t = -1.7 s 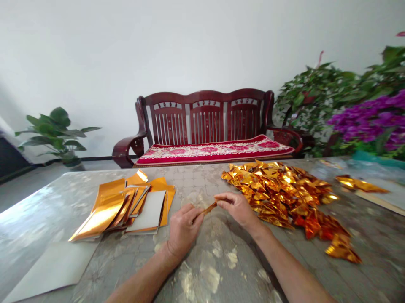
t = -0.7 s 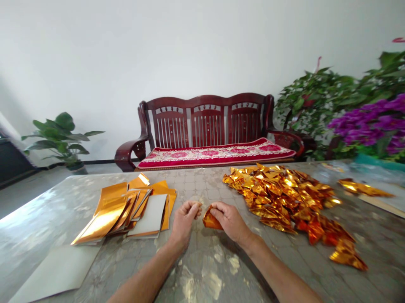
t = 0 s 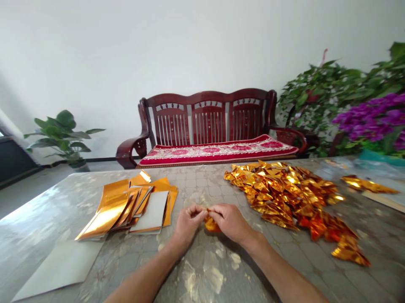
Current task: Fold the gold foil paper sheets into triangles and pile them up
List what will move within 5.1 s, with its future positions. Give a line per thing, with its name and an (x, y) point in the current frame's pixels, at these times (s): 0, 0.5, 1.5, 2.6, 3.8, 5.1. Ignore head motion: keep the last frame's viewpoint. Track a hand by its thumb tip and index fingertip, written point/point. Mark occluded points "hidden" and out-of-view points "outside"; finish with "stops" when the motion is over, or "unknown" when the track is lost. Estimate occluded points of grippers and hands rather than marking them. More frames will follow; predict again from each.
folded gold foil piece: (211, 221) (210, 221) (204, 204) (206, 207) (208, 208) (208, 212)
left hand: (209, 212)/(207, 216) (207, 211)/(204, 215) (197, 202)/(193, 206) (199, 204)/(193, 209) (200, 209)/(197, 204) (200, 214)/(207, 214)
right hand: (210, 212)/(210, 221) (210, 211)/(208, 217) (220, 196)/(214, 198) (216, 207)/(213, 199) (219, 205)/(218, 203) (219, 208)/(213, 212)

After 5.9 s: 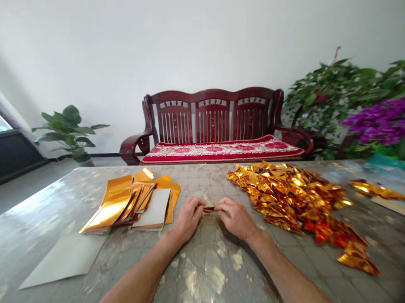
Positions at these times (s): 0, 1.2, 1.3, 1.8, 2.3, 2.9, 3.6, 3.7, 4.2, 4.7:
left hand: (202, 206)/(206, 210) (201, 213)/(205, 209) (200, 212)/(204, 208) (203, 207)/(207, 205) (205, 204)/(202, 205) (207, 202)/(202, 208) (207, 200)/(201, 207) (208, 201)/(201, 207) (208, 202)/(201, 207) (212, 203)/(201, 209)
right hand: (220, 211)/(213, 214) (219, 210)/(214, 206) (218, 210)/(214, 205) (216, 205)/(214, 205) (214, 205)/(214, 206) stops

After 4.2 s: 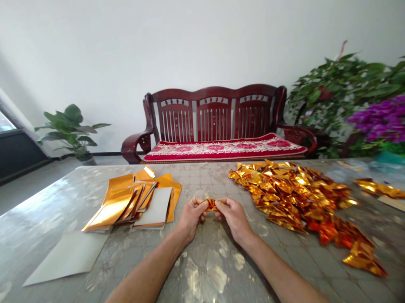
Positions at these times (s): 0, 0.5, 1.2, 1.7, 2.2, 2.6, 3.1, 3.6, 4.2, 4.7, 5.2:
folded gold foil piece: (211, 205) (212, 207) (213, 206) (214, 206) (211, 202) (213, 202) (208, 197) (210, 198) (209, 199) (211, 207) (209, 213)
left hand: (210, 201)/(203, 205) (214, 202)/(203, 208) (211, 201)/(204, 208) (212, 201)/(203, 207) (209, 199)/(205, 203) (211, 203)/(207, 202) (203, 196)/(203, 198) (203, 195)/(207, 201) (199, 195)/(206, 202) (206, 200)/(208, 200) (210, 205)/(206, 210)
right hand: (214, 201)/(216, 204) (213, 202)/(215, 205) (215, 202)/(219, 207) (216, 201)/(220, 207) (215, 201)/(216, 202) (217, 202)/(217, 200) (224, 204)/(218, 194) (221, 202)/(216, 199) (223, 202)/(217, 201) (221, 203)/(220, 207) (216, 207)/(216, 211)

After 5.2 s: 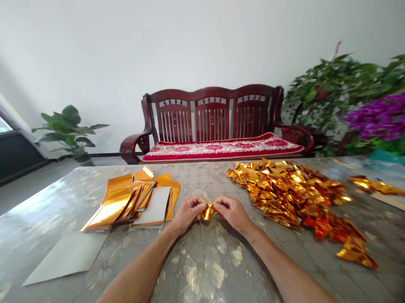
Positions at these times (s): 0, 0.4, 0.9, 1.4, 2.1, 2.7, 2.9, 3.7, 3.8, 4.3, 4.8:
left hand: (208, 203)/(204, 208) (202, 196)/(206, 203) (199, 195)/(203, 203) (198, 202)/(200, 203) (208, 205)/(205, 206) (208, 205)/(206, 206) (209, 205)/(206, 207) (208, 210)/(206, 213) (209, 209)/(207, 213) (211, 201)/(207, 207) (209, 205)/(208, 209)
right hand: (214, 204)/(214, 209) (215, 203)/(216, 209) (217, 205)/(211, 207) (216, 206)/(214, 200) (214, 204)/(212, 207) (215, 204)/(213, 206) stops

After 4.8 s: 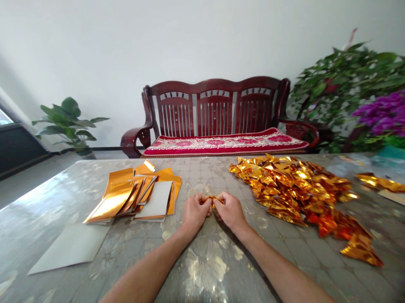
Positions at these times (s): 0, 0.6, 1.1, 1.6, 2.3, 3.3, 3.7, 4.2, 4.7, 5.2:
folded gold foil piece: (212, 201) (212, 201) (211, 198) (215, 196) (233, 184) (275, 182) (277, 182) (250, 187) stops
left hand: (211, 200)/(209, 204) (213, 197)/(210, 202) (209, 192)/(209, 201) (208, 194)/(211, 195) (205, 193)/(204, 190) (207, 198)/(208, 196) stops
right hand: (215, 198)/(217, 204) (214, 197)/(216, 202) (221, 195)/(219, 198) (227, 191)/(225, 194) (241, 183)/(240, 181) (283, 179)/(281, 178) (285, 179)/(283, 178) (281, 180)/(277, 176) (263, 184)/(262, 183) (268, 178)/(269, 180)

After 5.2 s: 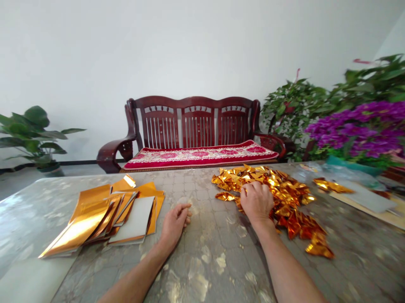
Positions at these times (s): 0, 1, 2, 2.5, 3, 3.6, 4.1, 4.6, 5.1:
folded gold foil piece: hidden (196, 211) (197, 214) (196, 216) (197, 215) (197, 212) (197, 209) (207, 204) (207, 206)
left hand: (189, 209)/(191, 207) (193, 211)/(192, 210) (197, 211)/(191, 213) (197, 216)/(190, 217) (199, 214)/(191, 216) (197, 209)/(190, 212) (191, 204)/(193, 206) (186, 203)/(185, 202) (188, 206)/(185, 202)
right hand: (244, 187)/(245, 189) (203, 209)/(199, 209) (201, 213)/(202, 215) (200, 214)/(200, 217) (202, 215)/(201, 218) (203, 212)/(201, 212) (208, 206)/(205, 207) (219, 198)/(215, 196) (252, 205)/(245, 204)

